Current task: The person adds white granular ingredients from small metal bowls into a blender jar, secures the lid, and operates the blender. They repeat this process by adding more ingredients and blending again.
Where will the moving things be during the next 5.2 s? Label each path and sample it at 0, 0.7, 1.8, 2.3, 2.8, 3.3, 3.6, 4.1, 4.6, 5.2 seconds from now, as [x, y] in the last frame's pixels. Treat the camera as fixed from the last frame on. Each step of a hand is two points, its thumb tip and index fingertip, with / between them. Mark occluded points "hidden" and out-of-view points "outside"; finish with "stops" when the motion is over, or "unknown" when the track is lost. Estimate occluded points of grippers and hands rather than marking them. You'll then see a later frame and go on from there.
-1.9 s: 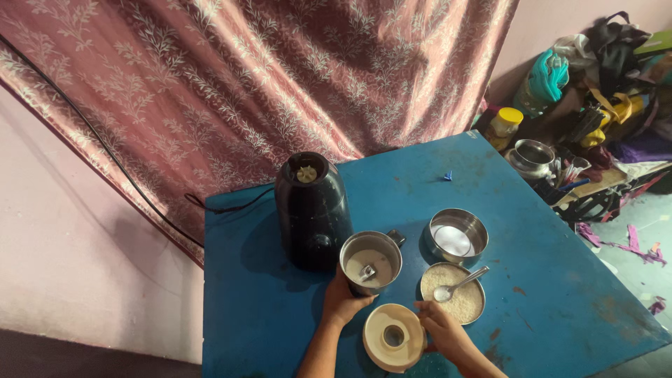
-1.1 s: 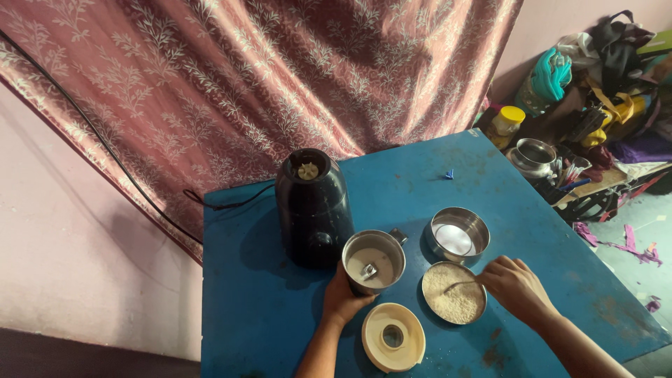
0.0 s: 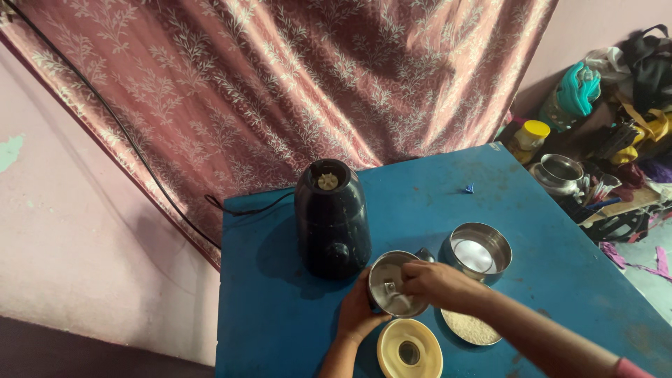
metal spoon: [399, 291] [408, 289] [409, 269] [417, 294] [406, 277] [411, 276] [415, 279] [410, 299] [412, 286] [474, 287]
right hand: [411, 294]/[403, 292] [423, 292]/[419, 289] [431, 281]/[420, 272] [423, 295]/[420, 293] [429, 276]/[424, 274] [435, 278]/[428, 271] [436, 283]/[427, 278] [424, 295]/[425, 298] [433, 284]/[430, 286] [497, 288]/[494, 289]

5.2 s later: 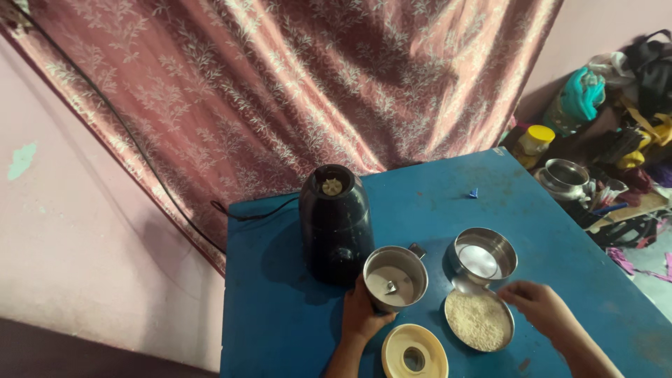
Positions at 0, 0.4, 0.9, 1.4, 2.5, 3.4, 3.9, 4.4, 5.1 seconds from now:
steel blender jar with black handle: [395, 278] [395, 280] [398, 287] [398, 287] [397, 299] [399, 299] [397, 298] [404, 249] [329, 174]
cream plastic jar lid: [414, 356] [414, 356] [416, 358] [416, 269] [398, 276] [398, 278] [399, 276] [414, 219] [327, 142]
metal spoon: [480, 291] [490, 324] [498, 334] stops
left hand: [398, 313]/[370, 269] [398, 317]/[368, 275] [386, 352]/[379, 354] [374, 274]/[378, 268] [397, 299]/[375, 254] [390, 298]/[372, 257] [406, 327]/[370, 264] [424, 266]/[377, 204] [323, 188]/[301, 140]
right hand: [502, 293]/[499, 294] [506, 323]/[504, 319] [449, 357]/[447, 358] [453, 281]/[451, 261] [408, 289]/[401, 256] [411, 297]/[401, 258] [427, 301]/[442, 253] [418, 272]/[449, 189] [341, 185]/[351, 119]

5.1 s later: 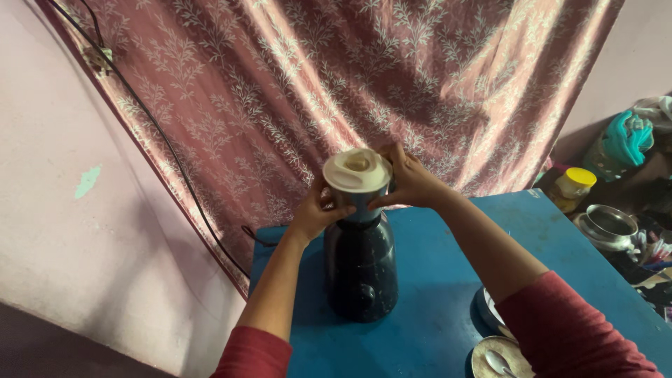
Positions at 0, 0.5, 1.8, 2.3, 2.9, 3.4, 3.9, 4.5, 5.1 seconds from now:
left hand: [352, 213]/[332, 168] [353, 226]/[344, 178] [379, 291]/[354, 304] [380, 292]/[357, 303] stops
right hand: [369, 212]/[380, 150] [367, 221]/[357, 153] [380, 198]/[336, 166] stops

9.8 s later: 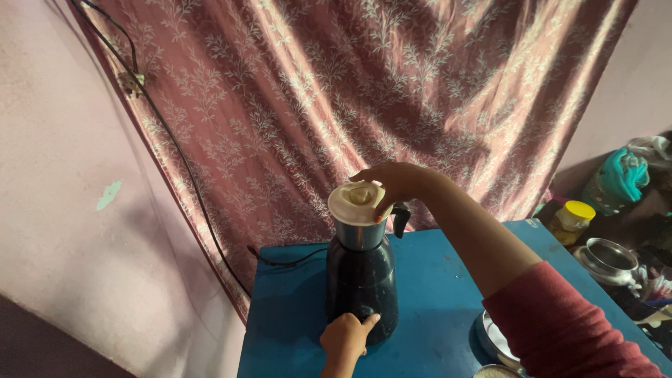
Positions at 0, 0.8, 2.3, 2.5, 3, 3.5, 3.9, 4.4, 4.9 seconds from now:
steel blender jar with black handle: [360, 231] [359, 227] [359, 225] [358, 226] [391, 275] [420, 355] [417, 359] [416, 360] [419, 365]
cream plastic jar lid: [359, 202] [359, 198] [360, 199] [359, 200] [397, 250] [425, 336] [420, 338] [420, 337] [425, 347]
left hand: [378, 315]/[360, 344] [377, 310]/[357, 333] [371, 228]/[334, 197] [371, 231]/[331, 200] [421, 292]/[351, 229] [449, 377]/[402, 315] [451, 375]/[402, 318] outside/[398, 318] outside/[405, 326]
right hand: [383, 222]/[355, 181] [382, 209]/[395, 193] [395, 186]/[385, 190] [393, 187]/[384, 191] [433, 218]/[427, 219] [452, 310]/[445, 309] [404, 353]/[413, 305] [405, 366]/[404, 306] outside/[400, 316]

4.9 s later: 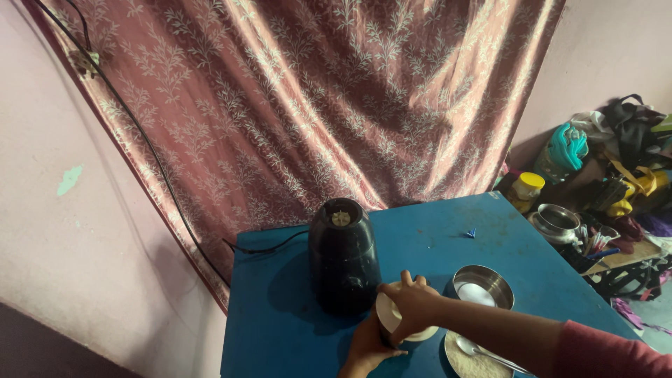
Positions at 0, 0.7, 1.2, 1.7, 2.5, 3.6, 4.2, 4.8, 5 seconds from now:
steel blender jar with black handle: [399, 332] [407, 337] [402, 312] [406, 314] [409, 317] [421, 279] [426, 268] [425, 275] [424, 275]
cream plastic jar lid: [404, 314] [409, 313] [449, 299] outside [431, 374] stops
round steel bowl: [482, 291] [482, 291] [482, 291] [482, 291] [482, 291] [474, 288] [424, 315] stops
left hand: [409, 358]/[384, 298] [409, 359]/[394, 302] [409, 353]/[391, 303] [410, 353]/[386, 310] [372, 278]/[397, 297] [401, 237]/[408, 245] [400, 227]/[409, 234] [409, 236]/[417, 241] [404, 237]/[414, 243]
right hand: [400, 343]/[379, 289] [402, 336]/[379, 281] [470, 313]/[456, 266] [472, 363]/[473, 341] [417, 357]/[441, 300] [491, 291]/[493, 278] [468, 311]/[463, 301] [509, 374]/[506, 360] [521, 364]/[517, 355]

